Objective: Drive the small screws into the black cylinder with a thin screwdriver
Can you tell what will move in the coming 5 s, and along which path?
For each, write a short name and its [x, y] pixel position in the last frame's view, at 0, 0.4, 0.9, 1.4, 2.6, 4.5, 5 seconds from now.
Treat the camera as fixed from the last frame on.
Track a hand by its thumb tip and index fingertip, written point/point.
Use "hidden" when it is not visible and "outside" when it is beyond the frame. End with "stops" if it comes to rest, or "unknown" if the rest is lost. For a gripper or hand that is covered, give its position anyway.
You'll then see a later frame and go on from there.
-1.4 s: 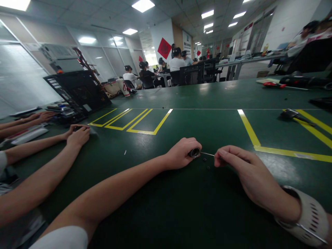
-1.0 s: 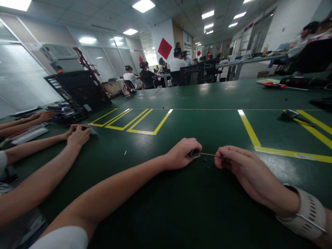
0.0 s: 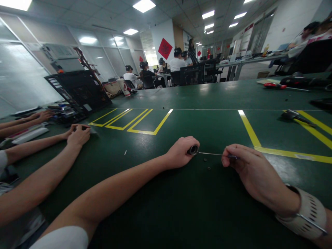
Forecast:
thin screwdriver with dark handle: [226, 156] [227, 159] [228, 159] [229, 149] [196, 149] hidden hidden
black cylinder with metal rim: [192, 149] [193, 150] [195, 155] [194, 157] [191, 158] [275, 134] [275, 134]
left hand: [195, 153]/[197, 151] [200, 157]/[199, 153] [200, 161]/[202, 158] [200, 166]/[202, 160] [184, 133]/[185, 132] [189, 137]/[189, 136] [190, 137]/[190, 137]
right hand: [226, 146]/[226, 158] [222, 149]/[224, 162] [224, 150]/[225, 162] [222, 149]/[222, 149] [188, 173]/[191, 159] unknown

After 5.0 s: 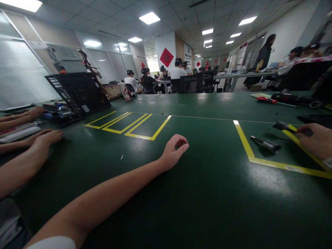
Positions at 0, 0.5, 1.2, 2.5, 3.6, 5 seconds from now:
thin screwdriver with dark handle: hidden [224, 150] [227, 160] [221, 171] [224, 174] [224, 171]
black cylinder with metal rim: hidden [202, 149] [187, 158] [191, 165] [191, 160] [191, 161]
left hand: [188, 145]/[188, 145] [205, 167]/[204, 143] [199, 165]/[199, 154] [201, 171]/[197, 166] [199, 164]/[194, 162] [198, 165]/[194, 162]

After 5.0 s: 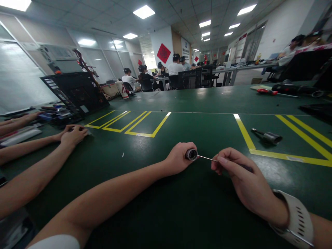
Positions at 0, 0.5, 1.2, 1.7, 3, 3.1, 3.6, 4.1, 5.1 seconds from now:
right hand: [218, 157]/[217, 164] [217, 156]/[216, 161] [216, 154]/[217, 161] [213, 162]/[213, 170] [219, 157]/[217, 162] [217, 160]/[215, 165] [217, 157]/[217, 162] [216, 158]/[215, 162] [216, 162]/[214, 168]

